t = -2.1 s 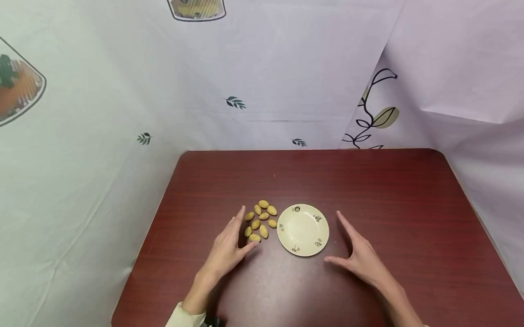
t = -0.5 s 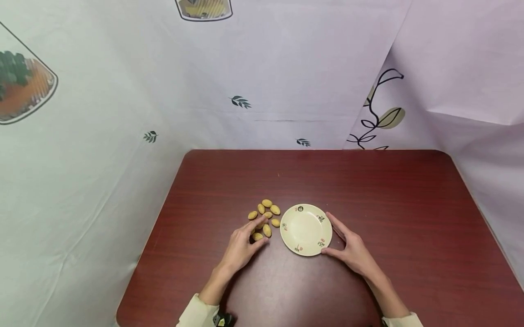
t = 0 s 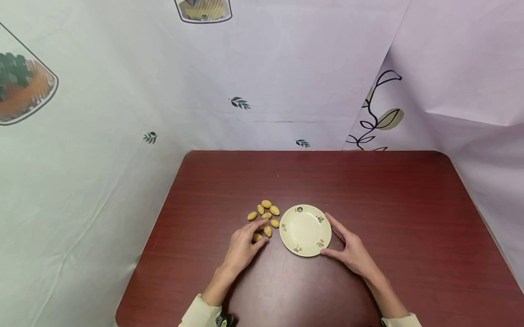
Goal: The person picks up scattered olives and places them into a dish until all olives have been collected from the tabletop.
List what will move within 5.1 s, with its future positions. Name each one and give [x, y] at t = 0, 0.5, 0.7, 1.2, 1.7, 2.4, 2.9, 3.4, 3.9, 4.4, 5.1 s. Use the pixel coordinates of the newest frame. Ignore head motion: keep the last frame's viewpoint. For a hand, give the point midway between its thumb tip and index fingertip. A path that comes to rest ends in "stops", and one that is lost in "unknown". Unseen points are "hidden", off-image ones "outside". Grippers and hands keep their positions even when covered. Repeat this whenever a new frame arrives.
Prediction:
yellow olive: [268, 232] [269, 232] [269, 231] [271, 232] [270, 230] [274, 226] [290, 227] [305, 232] [314, 235] [320, 237] [320, 238]
left hand: [265, 233] [267, 232] [267, 232] [271, 232] [270, 231] [272, 228] [289, 229] [306, 233] [315, 238] [321, 239] [322, 240]

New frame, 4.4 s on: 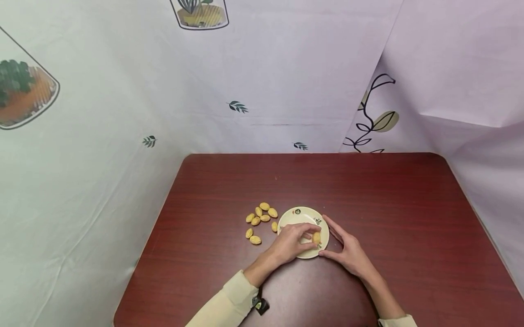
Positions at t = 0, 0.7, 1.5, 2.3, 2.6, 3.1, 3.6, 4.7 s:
left hand: [318, 241] [320, 241] [305, 223] [275, 209] [272, 209] [272, 211] [273, 213] [270, 207]

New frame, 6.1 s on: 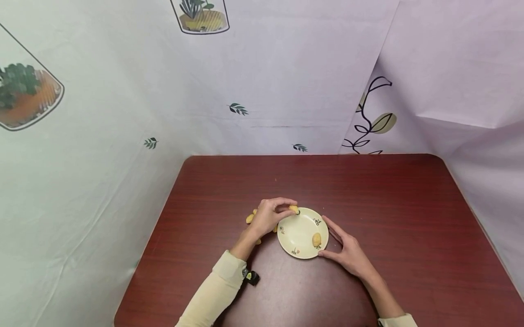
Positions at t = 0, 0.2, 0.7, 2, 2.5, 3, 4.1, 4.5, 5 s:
yellow olive: [294, 209] [300, 212] [310, 219] [317, 229] stops
left hand: [293, 211] [299, 213] [311, 220] [314, 227] [316, 228] [310, 222] [265, 208] stops

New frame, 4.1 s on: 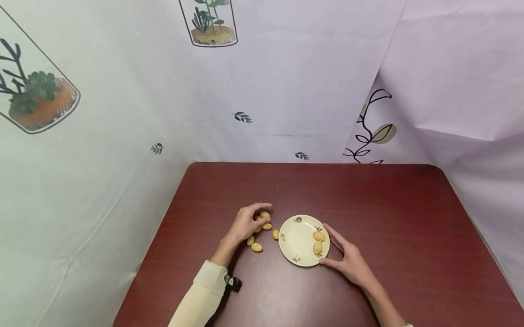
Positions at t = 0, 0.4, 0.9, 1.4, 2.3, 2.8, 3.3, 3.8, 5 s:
yellow olive: [264, 214] [265, 214] [265, 215] [265, 214] [267, 211] [275, 211] [287, 214] [298, 216] [310, 227]
left hand: [267, 214] [266, 215] [265, 216] [265, 216] [267, 211] [276, 213] [288, 216] [298, 218] [311, 227]

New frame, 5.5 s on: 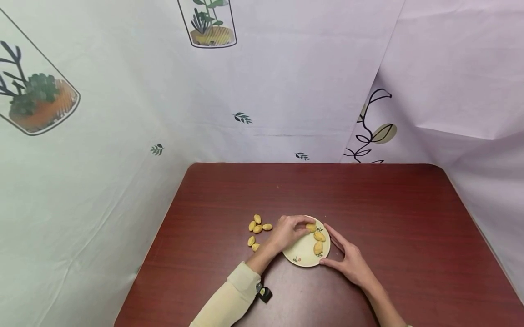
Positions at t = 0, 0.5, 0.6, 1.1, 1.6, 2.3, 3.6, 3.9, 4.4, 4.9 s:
left hand: [311, 229] [312, 229] [312, 229] [311, 228] [310, 227] [266, 209] [256, 228] [257, 229] [257, 222] [258, 220]

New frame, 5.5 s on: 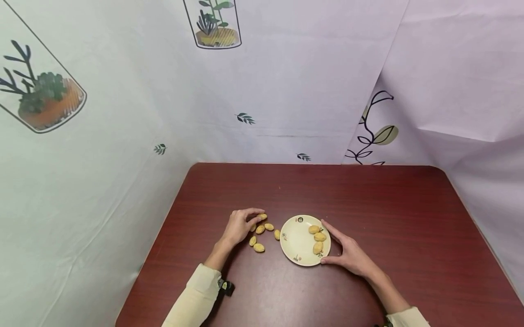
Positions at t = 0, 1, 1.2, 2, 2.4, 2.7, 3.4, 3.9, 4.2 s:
yellow olive: [262, 216] [284, 213] [291, 214] [305, 221] stops
left hand: [260, 217] [281, 214] [288, 216] [304, 222] [307, 224] [307, 225] [306, 224] [285, 211] [275, 213]

